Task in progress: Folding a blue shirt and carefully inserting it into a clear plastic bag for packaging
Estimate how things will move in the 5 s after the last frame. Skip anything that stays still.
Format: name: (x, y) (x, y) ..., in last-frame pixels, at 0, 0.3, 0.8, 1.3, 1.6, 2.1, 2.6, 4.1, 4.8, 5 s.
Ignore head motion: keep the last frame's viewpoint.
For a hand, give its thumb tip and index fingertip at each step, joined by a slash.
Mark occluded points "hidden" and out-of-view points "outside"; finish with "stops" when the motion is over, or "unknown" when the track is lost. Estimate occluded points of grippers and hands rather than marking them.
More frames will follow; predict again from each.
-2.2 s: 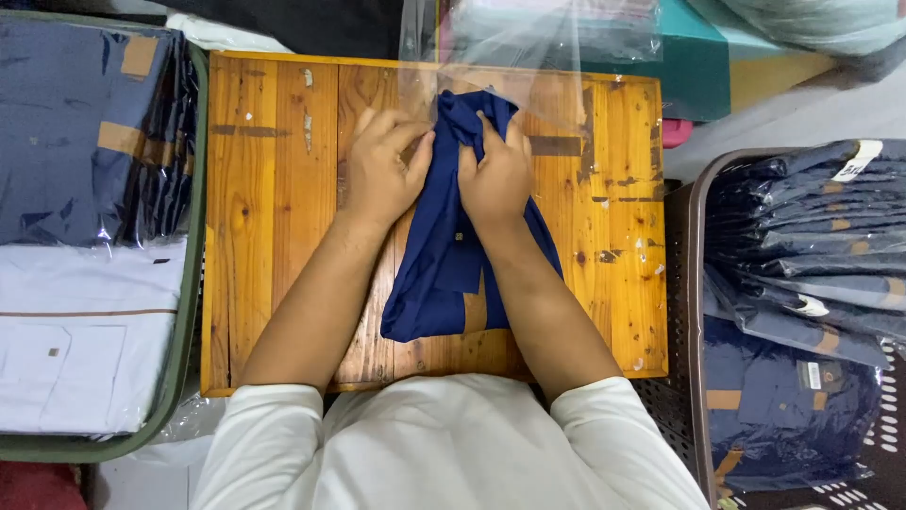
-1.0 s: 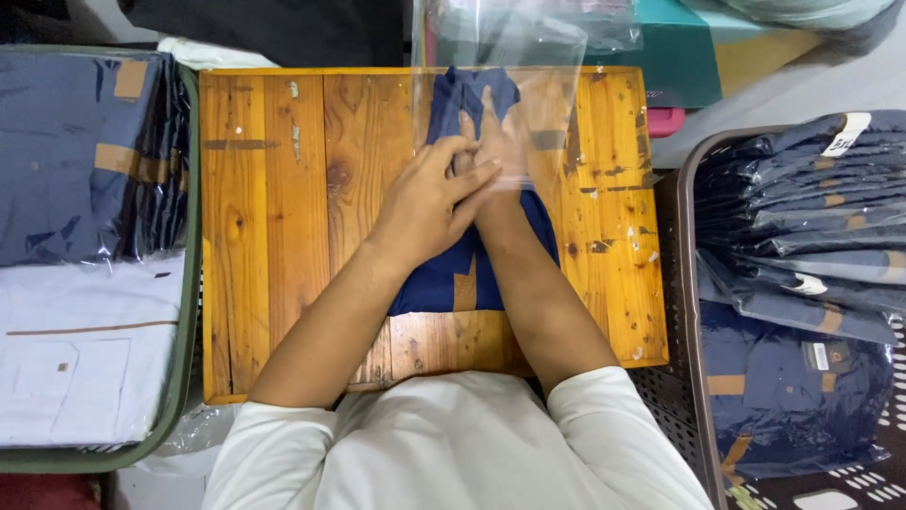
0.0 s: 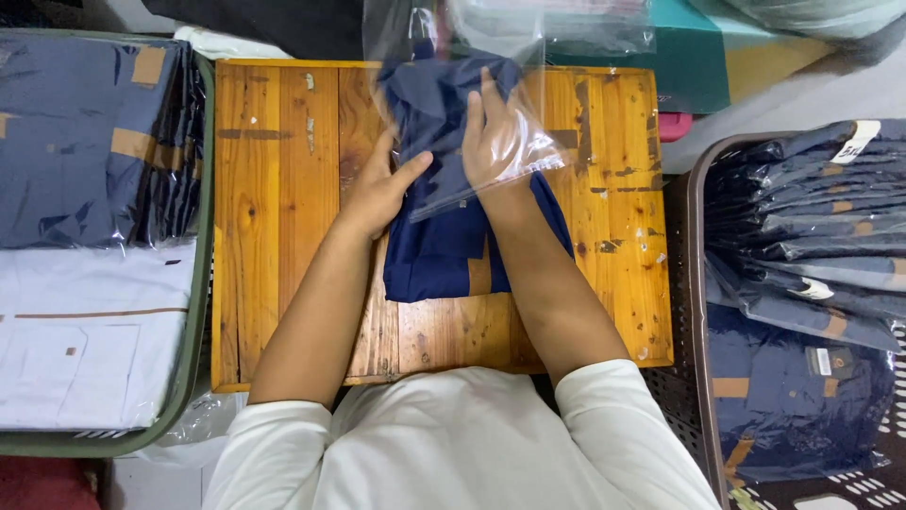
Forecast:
clear plastic bag: (460, 96) (453, 92) (459, 95) (454, 97) (451, 95) (448, 99) (455, 109) (470, 113) (483, 120) (485, 120)
left hand: (428, 152)/(405, 119) (419, 143)/(391, 121) (416, 141)/(403, 123) (400, 134)/(399, 118) (391, 126)/(375, 96) (401, 135)/(372, 121) (380, 151)/(381, 164) (411, 112)/(384, 132) (421, 89)/(422, 87) (417, 96)/(422, 90)
right hand: (475, 92)/(486, 66) (491, 115)/(514, 64) (489, 119)/(534, 84) (449, 143)/(473, 93) (399, 150)/(400, 92) (444, 230)/(448, 183) (556, 137)/(560, 125) (567, 102)/(580, 99) (573, 77)/(558, 90) (563, 74)/(549, 90)

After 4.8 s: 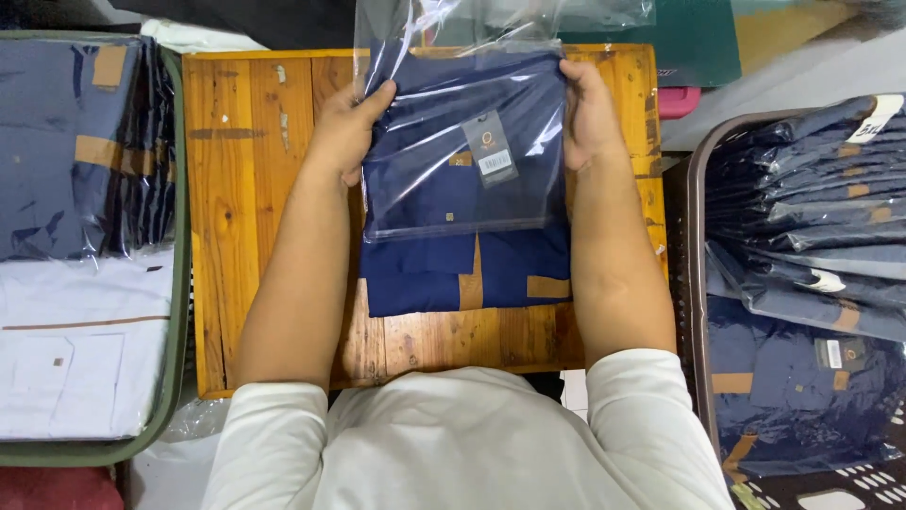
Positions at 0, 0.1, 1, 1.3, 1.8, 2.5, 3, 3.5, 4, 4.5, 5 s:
folded navy blue shirt: (466, 184) (467, 183) (465, 190) (465, 191) (463, 193) (465, 192) (461, 191) (463, 187) (464, 181) (464, 179) (446, 160)
clear plastic bag: (462, 111) (464, 110) (458, 115) (461, 120) (461, 121) (461, 129) (461, 129) (461, 129) (461, 129) (458, 130) (434, 129)
left hand: (392, 79)/(396, 75) (390, 87)/(397, 78) (382, 100)/(388, 99) (381, 153)/(364, 154) (382, 203)/(366, 209) (391, 255)/(352, 228) (424, 285)/(416, 253) (431, 303)/(425, 280) (412, 282)/(403, 256) (403, 154)/(392, 152) (399, 164)/(393, 155)
right hand: (560, 58)/(544, 72) (548, 55)/(535, 73) (538, 98)/(562, 63) (536, 147)/(567, 131) (529, 229)/(579, 184) (550, 251)/(581, 229) (447, 322)/(472, 251) (435, 313)/(432, 248) (458, 296)/(438, 259) (480, 287)/(453, 261) (479, 259)/(448, 247)

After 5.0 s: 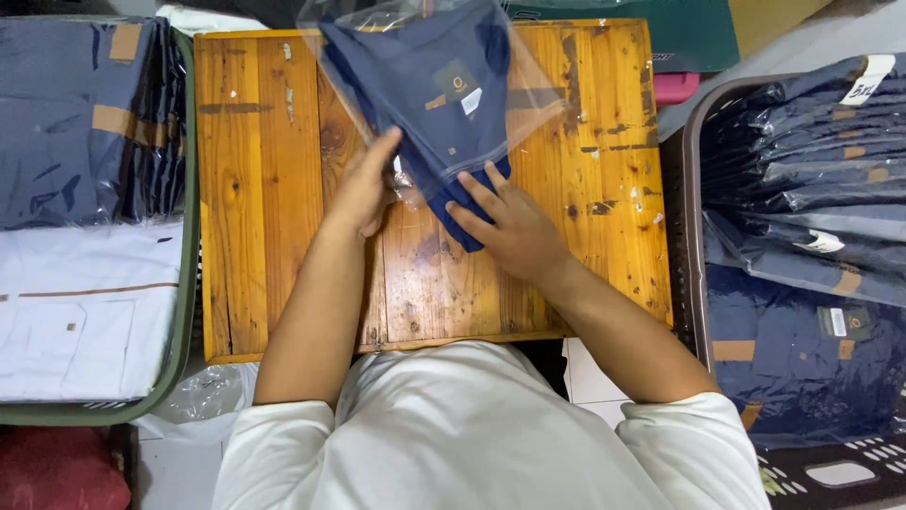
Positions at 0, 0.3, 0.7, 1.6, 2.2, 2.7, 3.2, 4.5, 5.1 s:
folded navy blue shirt: (443, 123) (433, 130) (436, 139) (441, 138) (420, 108) (412, 111) (392, 96) (410, 116) (443, 138)
clear plastic bag: (429, 85) (416, 88) (422, 95) (425, 104) (413, 89) (409, 97) (391, 90) (404, 108) (443, 131)
left hand: (397, 127)/(392, 125) (330, 106)/(389, 110) (377, 124)/(398, 133) (360, 120)/(428, 111) (367, 137)/(416, 131) (395, 157)/(384, 141) (386, 146)/(379, 140) (354, 166)/(333, 137) (368, 173)/(356, 175)
right hand: (476, 220)/(445, 208) (485, 239)/(454, 226) (486, 243)/(457, 228) (496, 237)/(462, 221) (446, 192)/(422, 177) (418, 195)/(392, 185) (415, 192)/(394, 177) (528, 153)/(541, 130) (530, 243)/(542, 224)

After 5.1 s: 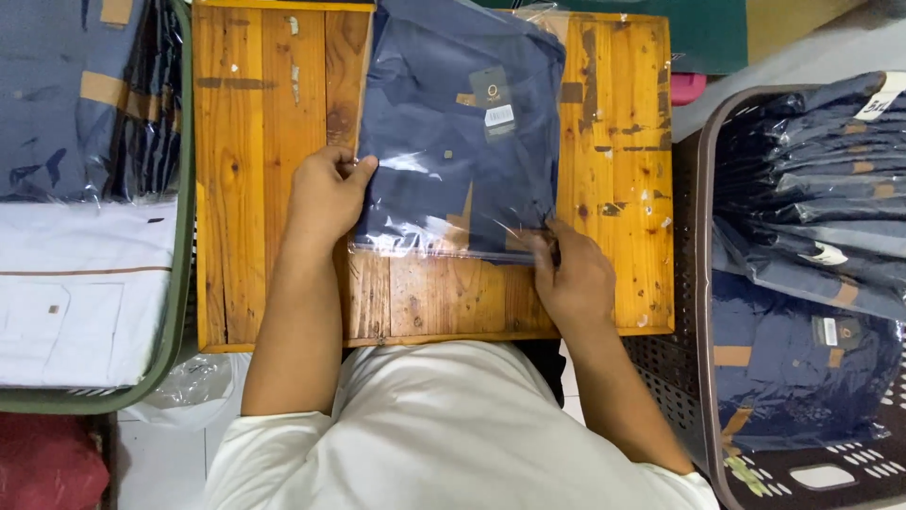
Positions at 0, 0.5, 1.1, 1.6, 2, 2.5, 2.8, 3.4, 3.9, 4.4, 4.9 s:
folded navy blue shirt: (456, 132) (461, 136) (457, 135) (460, 136) (474, 131) (476, 131) (474, 135) (469, 132) stops
clear plastic bag: (457, 125) (461, 129) (458, 125) (460, 128) (474, 125) (477, 124) (474, 129) (469, 120) (461, 127) (462, 131) (464, 124)
left hand: (375, 163)/(362, 164) (397, 168)/(350, 115) (518, 218)/(508, 159) (510, 205)/(513, 154) (517, 233)/(511, 162) (474, 159)/(448, 95) (426, 95)/(395, 61) (380, 39)/(388, 24) (394, 51)/(359, 8) (461, 112)/(438, 55) (436, 172)/(408, 108)
right hand: (538, 244)/(551, 225) (511, 284)/(544, 223) (541, 46)/(545, 62) (515, 100)/(561, 34) (530, 81)/(603, 27) (495, 145)/(528, 74) (574, 62)/(585, 47) (561, 40)/(566, 28) (572, 50)/(582, 7) (475, 106)/(493, 53) (511, 162)/(535, 106)

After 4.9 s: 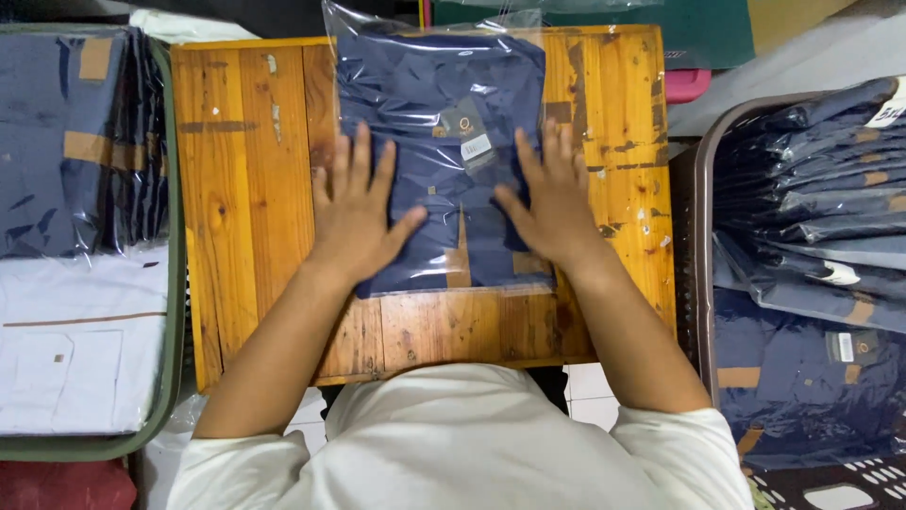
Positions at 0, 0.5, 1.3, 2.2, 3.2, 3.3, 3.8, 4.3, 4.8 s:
folded navy blue shirt: (447, 163) (445, 167) (441, 172) (442, 163) (434, 140) (431, 139) (442, 141) stops
left hand: (420, 206)/(388, 142) (462, 311)/(473, 272) (458, 304)/(451, 267) (401, 251)/(365, 221) (401, 251)/(365, 212) (391, 245)/(366, 214) (399, 258)/(378, 219) (428, 246)/(431, 245) (440, 255)/(441, 245)
right hand: (497, 191)/(519, 131) (500, 299)/(504, 296) (445, 291)/(429, 227) (455, 276)/(432, 218) (449, 242)/(436, 161) (462, 232)/(439, 175) (460, 237)/(466, 175) (471, 245)/(453, 170) (438, 239)/(421, 193)

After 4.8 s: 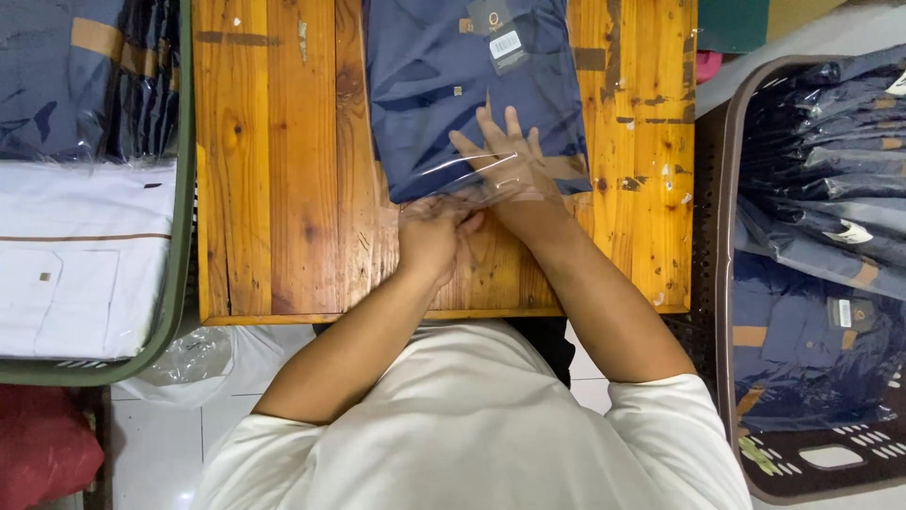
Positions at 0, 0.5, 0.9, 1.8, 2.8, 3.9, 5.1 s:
clear plastic bag: (473, 86) (475, 74) (477, 78) (474, 77) (478, 63) (471, 70) (483, 70)
left hand: (464, 199)/(464, 190) (457, 178)/(468, 184) (463, 177)/(475, 177) (485, 245)/(479, 268) (542, 146)/(551, 139) (561, 166)/(575, 156) (560, 181)/(573, 167)
right hand: (461, 186)/(449, 133) (477, 170)/(454, 111) (506, 166)/(466, 107) (484, 180)/(485, 93) (477, 64)/(522, 26) (482, 4)/outside (479, 41)/(541, 12)

